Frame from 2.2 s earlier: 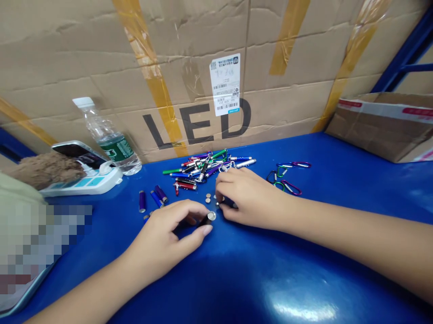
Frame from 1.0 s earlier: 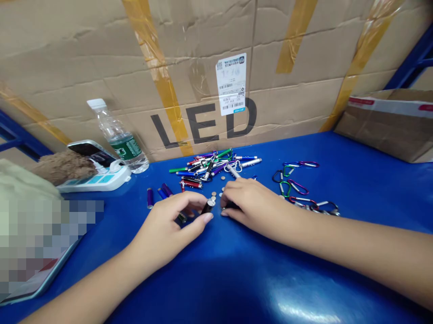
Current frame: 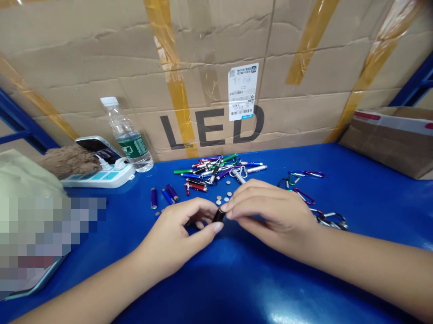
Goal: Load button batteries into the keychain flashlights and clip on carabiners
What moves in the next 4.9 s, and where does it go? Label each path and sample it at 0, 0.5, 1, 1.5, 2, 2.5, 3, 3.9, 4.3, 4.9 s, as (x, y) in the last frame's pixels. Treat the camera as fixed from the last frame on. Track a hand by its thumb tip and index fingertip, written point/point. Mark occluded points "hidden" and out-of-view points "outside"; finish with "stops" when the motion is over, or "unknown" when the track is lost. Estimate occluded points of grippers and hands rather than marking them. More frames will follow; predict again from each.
black keychain flashlight: (218, 216) (214, 215) (215, 216) (209, 207) (211, 212) (215, 219) (218, 223) (226, 231) (228, 224) (216, 217)
silver end cap with loop: hidden hidden hidden hidden hidden hidden hidden (245, 209) (232, 214) (225, 209)
silver button battery: (224, 208) (220, 210) (217, 205) (214, 201) (216, 206) (220, 215) (223, 221) (235, 226) hidden hidden
silver button battery: hidden (230, 201) (223, 211) (216, 220) (216, 220) hidden hidden hidden hidden hidden
left hand: (220, 224)/(221, 219) (216, 219)/(217, 215) (218, 221)/(220, 217) (213, 212)/(209, 205) (218, 218)/(212, 210) (221, 227)/(218, 217) (227, 232)/(220, 224) (229, 234)/(229, 232) (230, 230)/(231, 228) (221, 220)/(223, 216)
right hand: (235, 213)/(228, 224) (233, 205)/(229, 201) (227, 211)/(227, 212) (242, 207)/(239, 203) (297, 203)/(290, 204) (312, 215)/(313, 219) (295, 207)/(297, 212) (247, 221)/(252, 212) (239, 215)/(231, 218) (246, 218)/(222, 223)

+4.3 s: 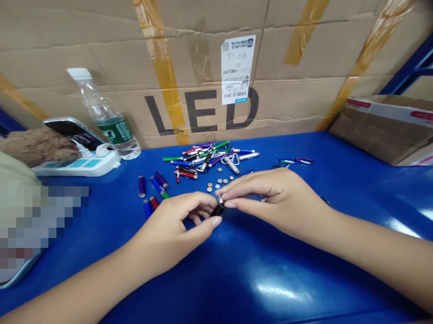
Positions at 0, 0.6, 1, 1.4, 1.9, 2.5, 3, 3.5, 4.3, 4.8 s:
black keychain flashlight: (216, 211) (205, 204) (216, 211) (218, 219) (216, 219) (214, 215) (215, 221) (213, 215) (214, 212) (196, 198)
silver end cap with loop: (221, 201) (214, 196) (225, 204) (230, 213) (234, 214) (229, 211) (229, 219) (228, 210) (227, 210) (213, 193)
left hand: (218, 216)/(220, 214) (210, 206)/(213, 203) (217, 214)/(221, 212) (218, 225)/(226, 224) (220, 224)/(230, 216) (215, 217)/(224, 212) (215, 223)/(226, 218) (214, 217)/(222, 214) (209, 216)/(217, 206) (204, 206)/(207, 192)
right hand: (228, 201)/(220, 205) (234, 204)/(210, 210) (235, 200)/(220, 203) (246, 210)/(234, 212) (233, 216)/(247, 220) (227, 203)/(242, 227) (226, 215)/(244, 236) (234, 211)/(238, 211) (226, 206)/(239, 232) (258, 165)/(261, 175)

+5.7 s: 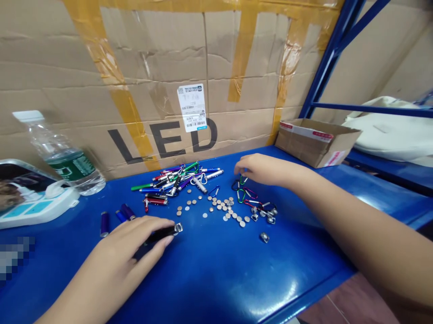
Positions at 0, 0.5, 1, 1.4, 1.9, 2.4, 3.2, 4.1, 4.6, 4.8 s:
black keychain flashlight: (162, 233) (165, 234) (166, 236) (167, 238) (170, 235) (167, 233) (175, 234) (170, 233) (175, 233) (164, 226)
silver end cap with loop: (178, 229) (180, 229) (182, 228) (183, 225) (184, 227) (181, 222) (187, 229) (184, 224) (188, 227) (177, 219)
black carabiner: (236, 184) (227, 183) (224, 186) (190, 214) (193, 219) (191, 215) (194, 222) (193, 218) (196, 221) (195, 225)
left hand: (173, 239)/(174, 228) (175, 242)/(176, 230) (177, 239)/(179, 230) (175, 241)/(183, 228) (174, 238)/(187, 229) (174, 234)/(185, 226) (177, 237)/(188, 231) (174, 235)/(185, 225) (179, 235)/(190, 227) (176, 226)/(181, 220)
right hand: (245, 174)/(237, 177) (236, 182)/(233, 184) (219, 193)/(219, 194) (193, 220)/(180, 218) (191, 229)/(171, 201) (187, 228)/(186, 231) (192, 234)/(215, 245) (190, 234)/(213, 244) (192, 235)/(219, 251) (193, 242)/(217, 252)

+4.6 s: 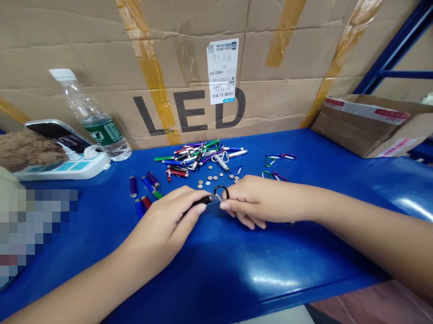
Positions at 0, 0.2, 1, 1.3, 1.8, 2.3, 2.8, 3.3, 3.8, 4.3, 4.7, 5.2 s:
black keychain flashlight: (200, 202) (189, 193) (191, 205) (201, 214) (198, 209) (202, 206) (201, 198) (199, 142) hidden hidden hidden hidden
black keychain flashlight: hidden hidden hidden hidden hidden hidden hidden hidden hidden hidden (146, 153) (169, 173)
silver end cap with loop: (212, 198) (202, 189) (202, 197) (212, 207) (208, 201) hidden hidden hidden hidden hidden hidden hidden
black carabiner: (221, 193) (219, 197) (214, 199) (212, 202) (215, 191) (212, 193) (213, 192) (205, 144) hidden hidden hidden hidden
left hand: (204, 203)/(214, 198) (201, 194)/(204, 191) (207, 204)/(202, 215) (212, 213)/(199, 229) (212, 206)/(211, 217) (211, 204)/(209, 218) (208, 198)/(208, 179) (207, 141)/(205, 143) (184, 178)/(185, 179) (176, 167)/(178, 166) (147, 163)/(150, 162) (173, 173)/(177, 171)
right hand: (217, 205)/(243, 225) (218, 211)/(241, 225) (222, 205)/(224, 200) (219, 208)/(221, 205) (220, 200)/(224, 203) (216, 201)/(219, 200) (218, 200)/(224, 209) (252, 148)/(252, 151) (247, 163)/(249, 167) (244, 165)/(247, 170) (247, 162)/(249, 167) (243, 168)/(245, 172)

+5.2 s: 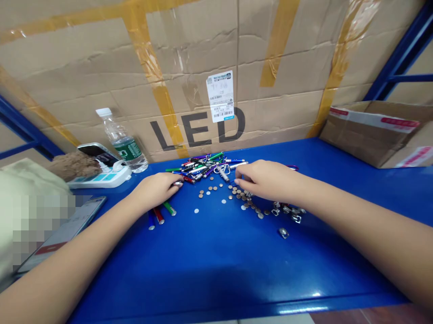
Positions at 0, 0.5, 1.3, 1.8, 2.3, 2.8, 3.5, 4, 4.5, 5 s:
black keychain flashlight: (176, 184) (178, 193) (184, 214) (170, 205) (197, 221) (196, 218) (199, 209) (197, 207) (201, 215) (196, 215)
silver button battery: hidden hidden hidden (235, 191) (232, 197) (233, 198) (227, 192) (209, 198) (201, 209) (200, 215)
left hand: (179, 184)/(184, 181) (176, 163)/(178, 161) (192, 218)/(198, 215) (182, 200)/(179, 207) (199, 223)/(199, 221) (202, 222)/(209, 216) (199, 213)/(201, 197) (203, 212)/(205, 200) (205, 220)/(207, 213) (197, 213)/(205, 211)
right hand: (237, 180)/(242, 184) (241, 177)/(244, 181) (239, 182)/(244, 186) (237, 192)/(238, 191) (236, 197)/(233, 200) (237, 199)/(234, 199) (231, 193)/(226, 197) (211, 199)/(207, 199) (207, 206)/(205, 212) (216, 199)/(206, 201)

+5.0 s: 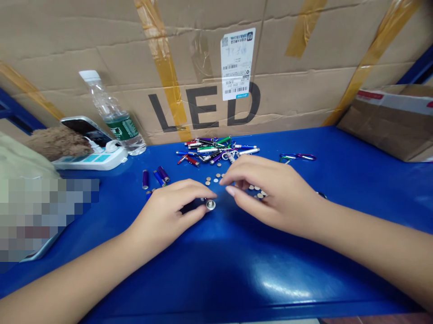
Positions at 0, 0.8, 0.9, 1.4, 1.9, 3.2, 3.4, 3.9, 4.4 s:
silver button battery: hidden hidden hidden hidden hidden (222, 192) (214, 200) (210, 196) (213, 199)
right hand: (233, 188)/(221, 189) (226, 205)/(224, 205) (226, 207)/(226, 206) (230, 205)/(218, 200) (230, 212)/(218, 208) (228, 194)/(223, 190) (220, 201)/(214, 196) (240, 188)/(237, 187) (239, 189)/(235, 192)

